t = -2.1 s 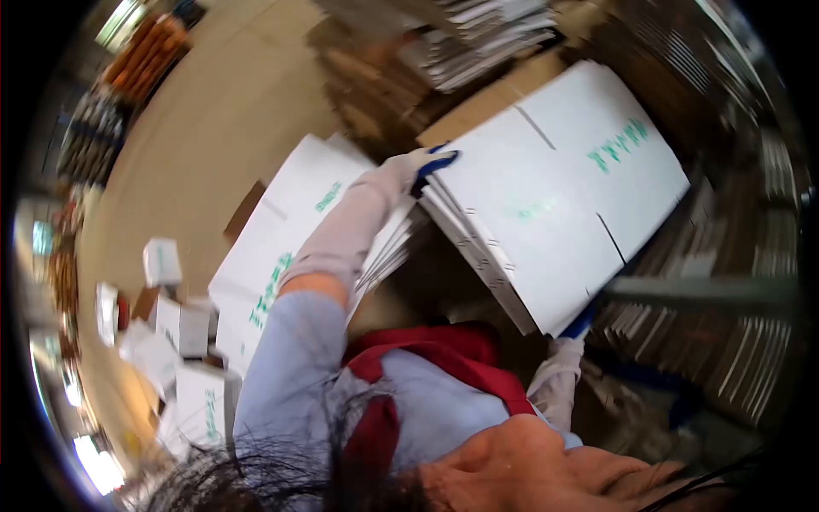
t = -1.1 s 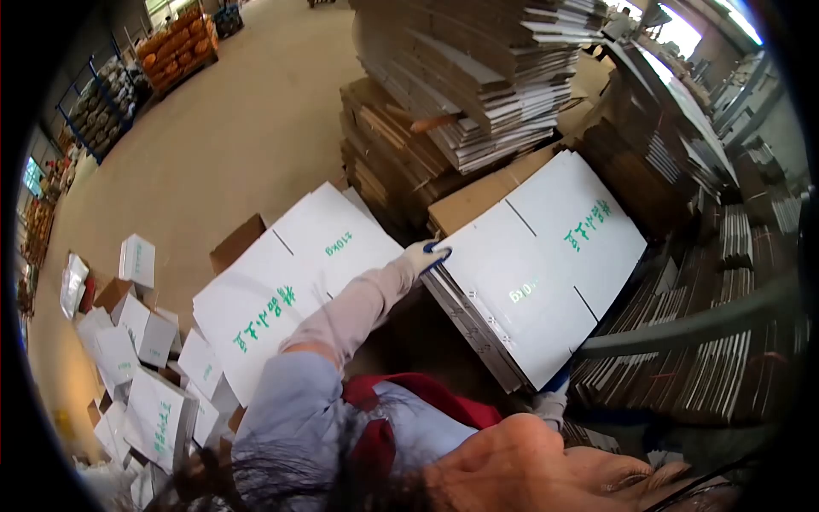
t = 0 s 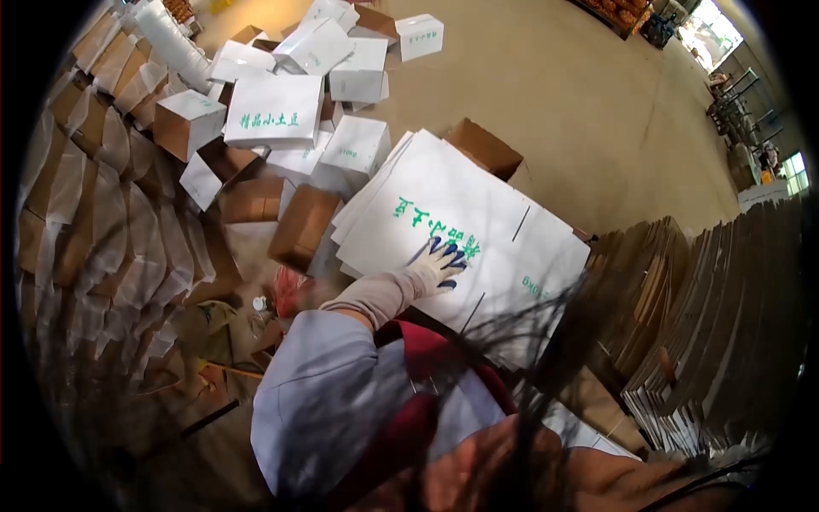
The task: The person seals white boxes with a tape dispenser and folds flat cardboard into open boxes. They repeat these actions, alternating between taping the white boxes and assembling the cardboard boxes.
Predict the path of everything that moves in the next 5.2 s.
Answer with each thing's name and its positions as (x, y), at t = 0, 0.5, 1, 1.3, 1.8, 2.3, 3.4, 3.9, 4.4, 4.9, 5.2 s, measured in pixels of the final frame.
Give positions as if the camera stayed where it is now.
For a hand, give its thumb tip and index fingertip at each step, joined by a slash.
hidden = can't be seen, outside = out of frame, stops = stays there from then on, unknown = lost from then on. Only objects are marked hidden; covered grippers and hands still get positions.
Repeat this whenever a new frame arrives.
blue and orange tape dispenser: hidden hidden hidden (623, 380) (670, 441) (575, 266) (626, 250) (588, 233) (589, 231) (540, 238) (537, 242)
white cardboard box with green print: (463, 243) (463, 243) (463, 243) (477, 261) (522, 249) (516, 251) (524, 248) (499, 253) (501, 255) (497, 258) (492, 245)
left hand: (453, 288)/(461, 269) (451, 288)/(460, 268) (488, 232)/(501, 211) (496, 217)/(512, 199) (475, 177)/(502, 179) (515, 190)/(545, 201) (515, 285)/(521, 263) (476, 228)/(488, 218) (576, 186)/(582, 152) (573, 148)/(565, 139) (549, 195)/(528, 213)
right hand: (636, 423)/(651, 405) (653, 450)/(669, 429) (693, 432)/(707, 404) (631, 416)/(645, 396) (670, 465)/(683, 442) (540, 268)/(566, 284) (606, 248)/(613, 253) (547, 236)/(560, 238) (562, 252)/(572, 233) (545, 283)/(546, 263) (534, 286)/(536, 267)

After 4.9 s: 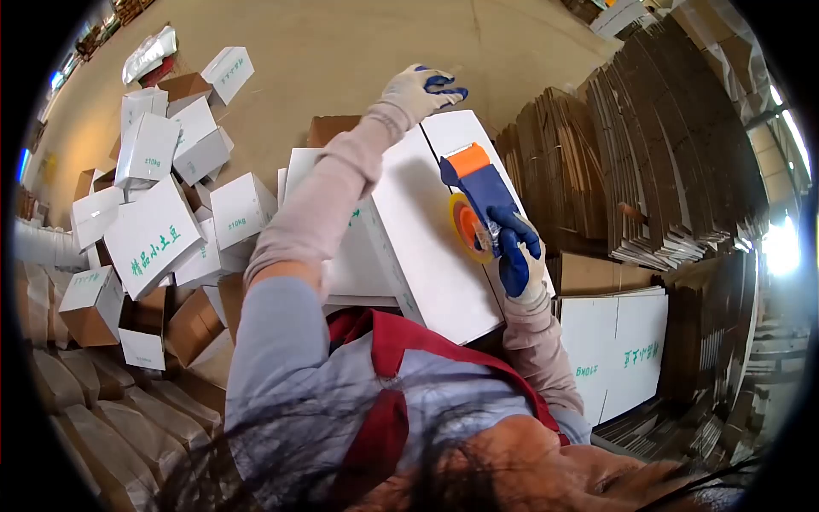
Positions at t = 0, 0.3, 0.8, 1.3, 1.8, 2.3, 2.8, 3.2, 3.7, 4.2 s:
blue and orange tape dispenser: (479, 198) (479, 203) (466, 181) (505, 250) (511, 363) (502, 357) (492, 349) (522, 368) (607, 239) (577, 179)
white cardboard box with green print: (442, 230) (436, 228) (430, 232) (435, 239) (447, 227) (261, 113) (270, 89) stops
white cardboard box with green print: hidden hidden hidden hidden hidden hidden (412, 216) (419, 232) (485, 256) (547, 267)
left hand: (451, 93)/(435, 87) (464, 156)/(450, 181) (420, 117)/(408, 113) (468, 127)/(448, 113) (444, 118)/(412, 114) (328, 226)/(376, 140) (415, 156)/(412, 117) (400, 194)/(401, 166) (401, 223)/(422, 205) (428, 344)/(448, 313)
right hand: (509, 233)/(497, 215) (504, 243)/(490, 223) (496, 199)/(481, 179) (538, 291)/(522, 268) (523, 369)/(516, 351) (423, 257)/(412, 241) (495, 358)/(497, 345) (536, 374)/(537, 360) (617, 259)/(609, 246) (556, 198)/(560, 179)

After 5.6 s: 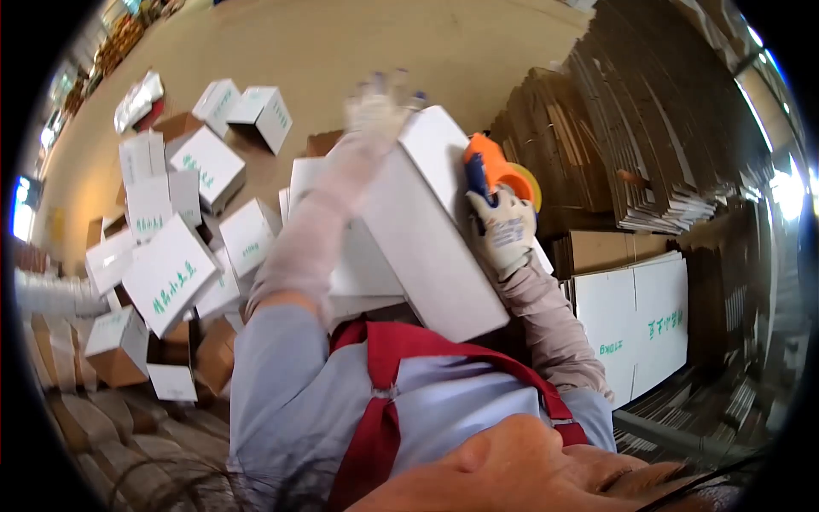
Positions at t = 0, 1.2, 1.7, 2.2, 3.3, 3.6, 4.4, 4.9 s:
blue and orange tape dispenser: (496, 177) (442, 182) (497, 260) (517, 345) (565, 301) (641, 217) (513, 129) (519, 142)
white cardboard box with green print: (429, 224) (424, 228) (437, 231) (442, 224) (274, 151) stops
white cardboard box with green print: (326, 237) (326, 237) (326, 237) (326, 237) (400, 241) (441, 240) (454, 224) (439, 213)
left hand: (411, 113)/(395, 85) (389, 121)/(380, 119) (421, 120)/(404, 119) (398, 114)/(376, 113) (390, 195)/(388, 175) (381, 223)/(399, 201) (528, 344)/(522, 300) (459, 234)/(444, 207)
right hand: (479, 216)/(474, 196) (471, 192)/(456, 177) (534, 295)/(518, 272) (535, 334)/(521, 322) (583, 311)/(579, 295) (653, 236)/(647, 217) (502, 150)/(507, 145) (505, 160)/(509, 154)

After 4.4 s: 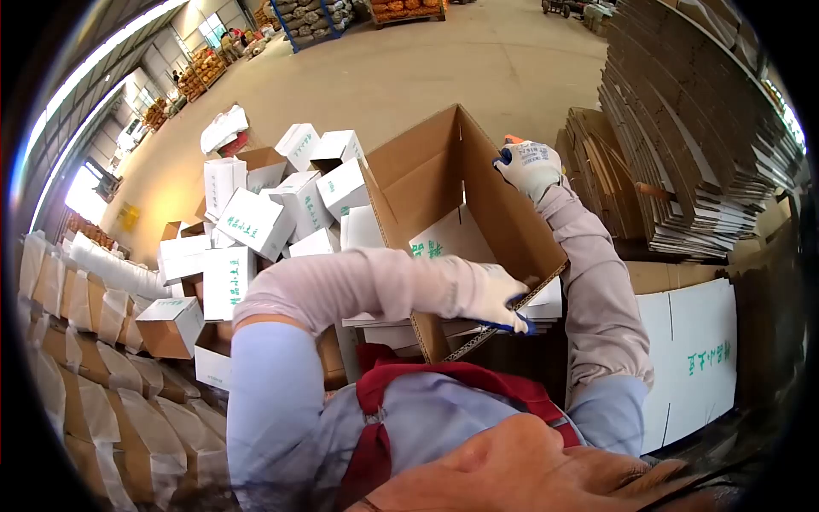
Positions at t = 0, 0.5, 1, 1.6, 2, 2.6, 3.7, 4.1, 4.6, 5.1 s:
blue and orange tape dispenser: (512, 147) (514, 156) (481, 193) (444, 201) (451, 201) (439, 192) (427, 261) (465, 315) (528, 350) (562, 203)
white cardboard box with green print: (454, 224) (455, 222) (457, 249) (469, 264) (467, 259) (479, 272) (396, 213) (261, 221) stops
white cardboard box with green print: (442, 246) (442, 246) (442, 246) (442, 246) (442, 246) (442, 246) (442, 246) (434, 256) (442, 268) (455, 243)
left hand: (513, 333)/(518, 298) (469, 242)/(459, 220) (397, 190)/(394, 171) (448, 148)/(437, 150) (434, 161)/(427, 188) (404, 169)/(400, 164) (306, 115)/(300, 111) (432, 208)/(428, 183) (426, 219)/(427, 206) (411, 238)/(426, 226)
right hand: (501, 165)/(511, 164) (501, 172)/(510, 169) (464, 226)/(466, 213) (470, 217)/(466, 208) (467, 223)/(463, 218) (455, 196)/(450, 188) (441, 257)/(436, 251) (472, 324)/(472, 316) (541, 363)/(540, 353) (574, 217)/(576, 209)

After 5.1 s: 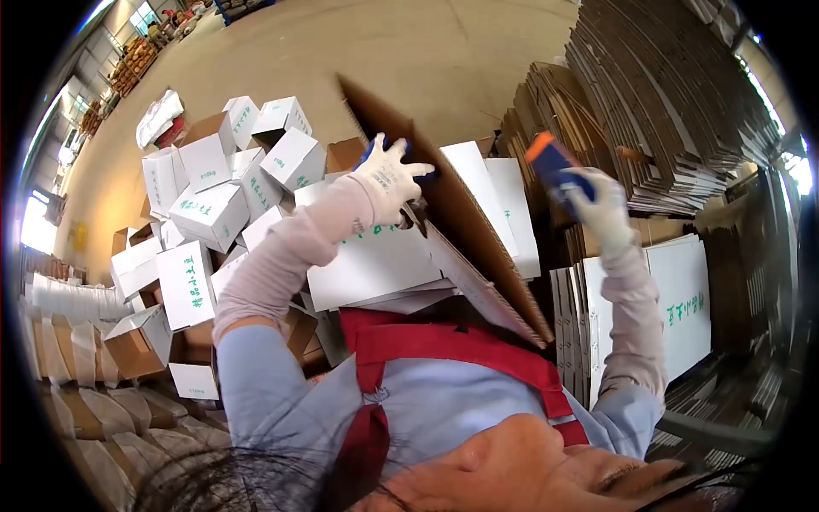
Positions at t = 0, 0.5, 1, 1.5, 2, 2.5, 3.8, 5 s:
blue and orange tape dispenser: (558, 173) (527, 125) (507, 129) (508, 139) (471, 161) (438, 179) (479, 242) (445, 274)
white cardboard box with green print: (442, 218) (450, 203) (443, 205) (428, 213) (436, 223) (430, 220) (442, 230) (262, 123)
white cardboard box with green print: (384, 256) (384, 256) (384, 256) (384, 256) (384, 256) (384, 256) (384, 256) (386, 208)
left hand: (393, 217)/(408, 203) (428, 305)/(428, 281) (461, 270)/(444, 246) (398, 203)/(392, 184) (427, 123)/(411, 117) (404, 115)/(410, 146) (426, 126)/(412, 123) (386, 170)/(373, 142)
right hand: (572, 189)/(571, 178) (510, 155)/(517, 148) (496, 152)/(502, 148) (473, 172)/(481, 156) (476, 193)/(473, 171) (466, 207)/(456, 197) (510, 273)/(497, 257) (457, 273)/(452, 265)

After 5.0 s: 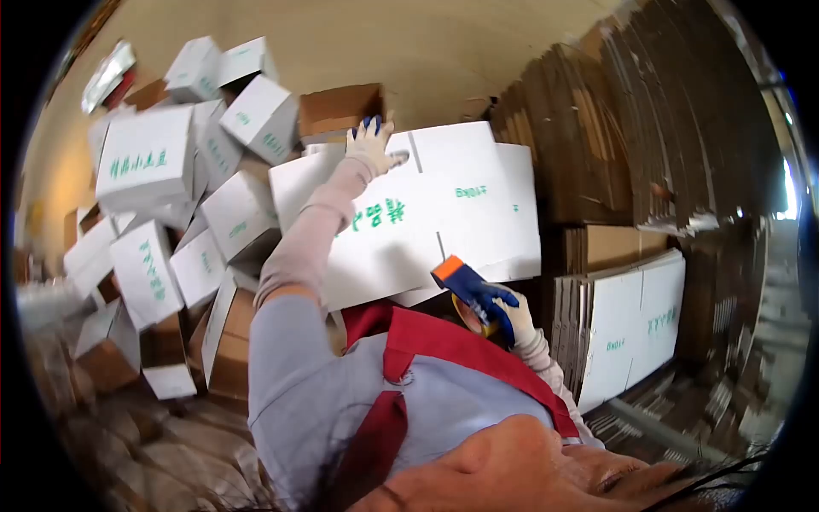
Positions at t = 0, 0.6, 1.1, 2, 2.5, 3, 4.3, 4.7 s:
blue and orange tape dispenser: (473, 298) (595, 315) (609, 271) (599, 188) (599, 184) (540, 193) (502, 224) (502, 213)
white cardboard box with green print: (403, 211) (430, 220) (486, 264) (495, 256) (508, 257) (462, 239) (462, 235) (447, 233)
left hand: (396, 154)/(380, 115) (380, 185)/(378, 158) (468, 263)/(492, 239) (530, 358)/(519, 321) (452, 116)/(434, 95) (390, 93)/(390, 82) (471, 176)/(473, 185) (417, 124)/(405, 118)
right hand: (489, 301)/(480, 286) (602, 329)/(602, 312) (589, 301)/(591, 281) (577, 207)/(570, 203) (583, 205)/(571, 201) (512, 238)/(512, 231) (535, 270)/(513, 245) (531, 230)/(513, 205)

